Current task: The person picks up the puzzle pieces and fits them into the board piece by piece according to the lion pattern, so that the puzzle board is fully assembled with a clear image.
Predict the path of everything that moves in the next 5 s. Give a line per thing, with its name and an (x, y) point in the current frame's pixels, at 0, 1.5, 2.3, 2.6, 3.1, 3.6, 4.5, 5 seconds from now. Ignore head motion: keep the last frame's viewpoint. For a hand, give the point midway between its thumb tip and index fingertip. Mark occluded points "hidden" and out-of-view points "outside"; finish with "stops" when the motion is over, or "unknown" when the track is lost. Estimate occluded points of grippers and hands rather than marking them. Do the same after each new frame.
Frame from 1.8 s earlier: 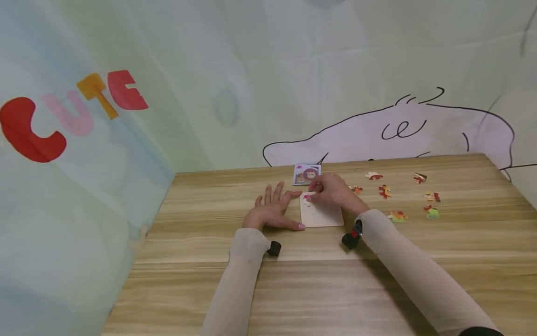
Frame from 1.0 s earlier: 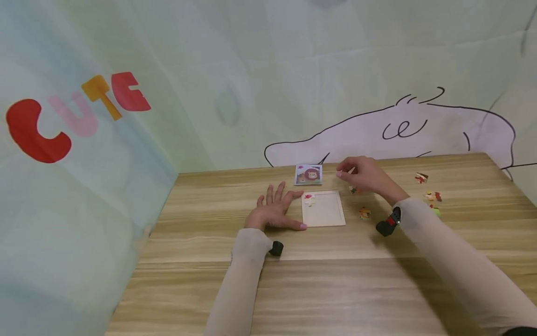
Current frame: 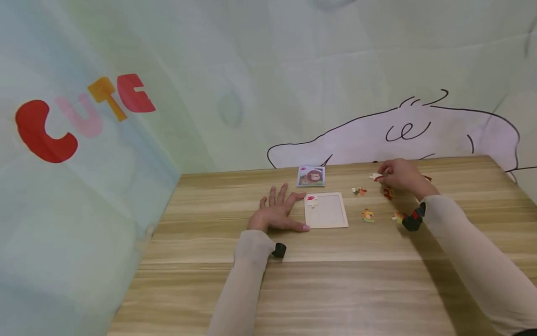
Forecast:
white puzzle piece with red mane: (377, 176) (344, 185) (323, 199) stops
right hand: (367, 178) (337, 184) (315, 196) (315, 196) (315, 198) (312, 198) (307, 200) (306, 201)

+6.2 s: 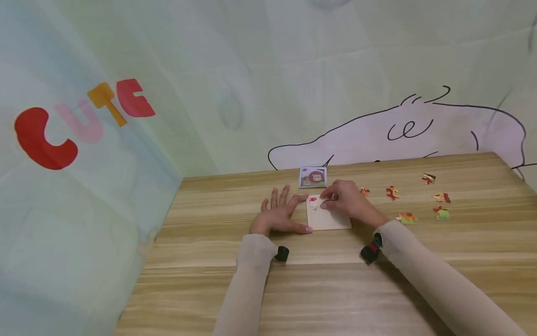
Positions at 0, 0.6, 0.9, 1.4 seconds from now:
right hand: (310, 201) (314, 193) (328, 184) (362, 170)

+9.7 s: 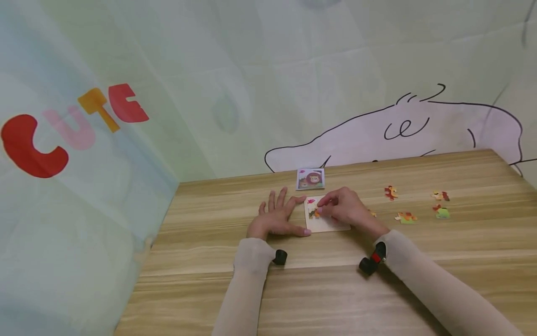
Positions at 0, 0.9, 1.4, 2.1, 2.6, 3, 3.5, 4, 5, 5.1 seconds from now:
right hand: (308, 208) (308, 210) (307, 209) (306, 209) (308, 209) (307, 210) (307, 208) (324, 194) (378, 188) (378, 191)

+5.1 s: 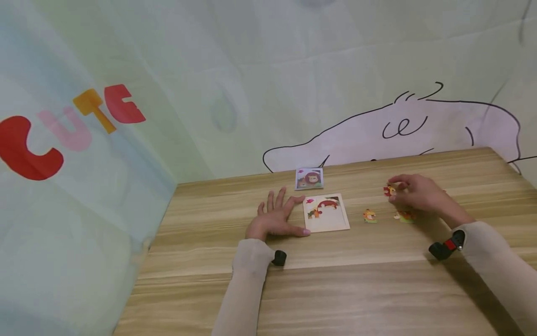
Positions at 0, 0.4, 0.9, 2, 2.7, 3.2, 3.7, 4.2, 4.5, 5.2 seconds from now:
red and orange lion face puzzle piece: (390, 190) (390, 191) (388, 191) (345, 203) (325, 210) stops
right hand: (377, 190) (377, 192) (375, 190) (334, 197) (314, 202) (311, 205) (313, 205) (316, 205) (315, 205) (336, 191)

